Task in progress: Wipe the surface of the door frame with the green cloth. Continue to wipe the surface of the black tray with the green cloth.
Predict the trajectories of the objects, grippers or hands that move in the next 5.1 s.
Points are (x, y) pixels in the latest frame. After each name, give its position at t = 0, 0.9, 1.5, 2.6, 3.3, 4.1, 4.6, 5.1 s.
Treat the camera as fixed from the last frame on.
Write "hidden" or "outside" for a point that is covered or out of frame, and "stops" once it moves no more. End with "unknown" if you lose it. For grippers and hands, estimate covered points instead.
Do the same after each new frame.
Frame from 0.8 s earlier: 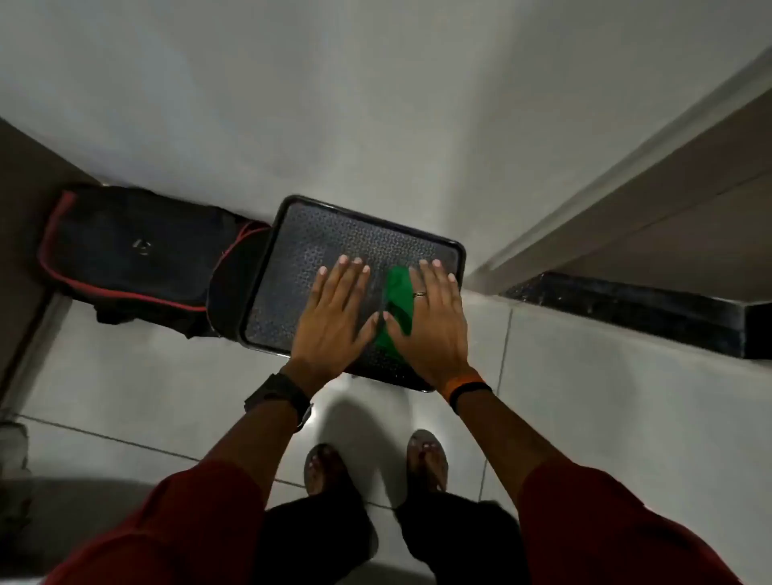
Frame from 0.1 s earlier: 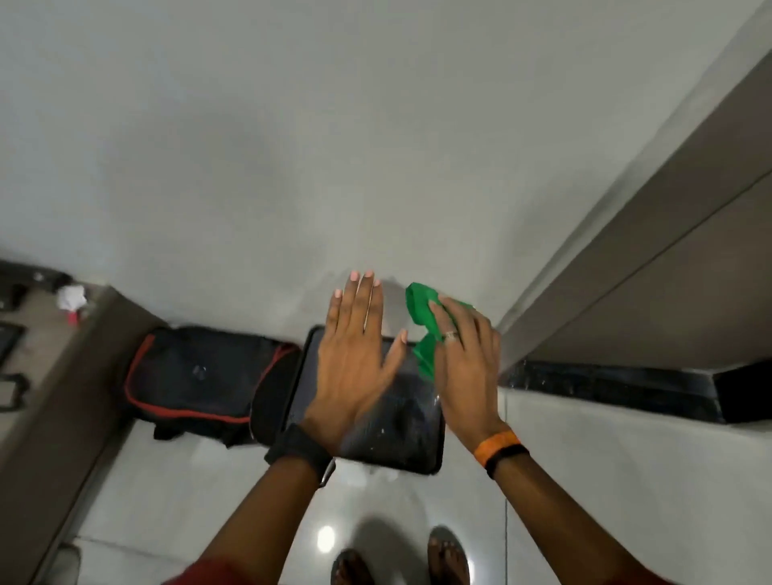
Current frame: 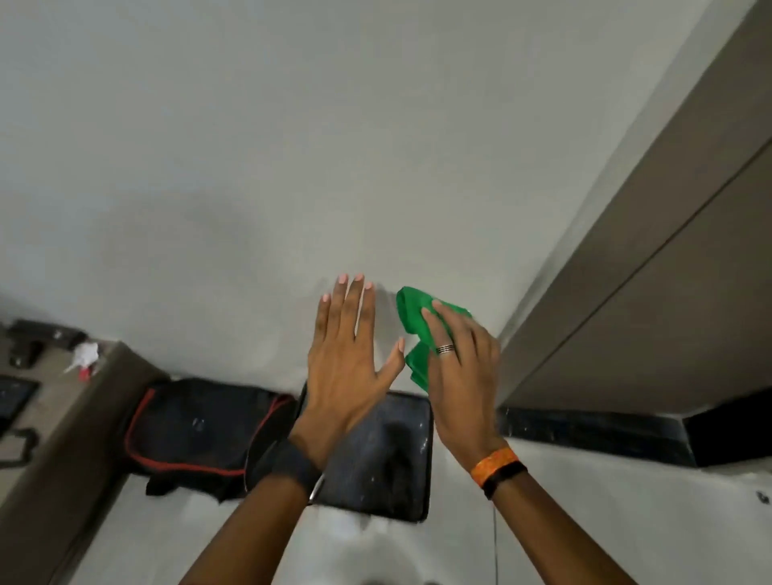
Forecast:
green cloth: (429, 332) hidden hidden hidden hidden outside (468, 417) (385, 454)

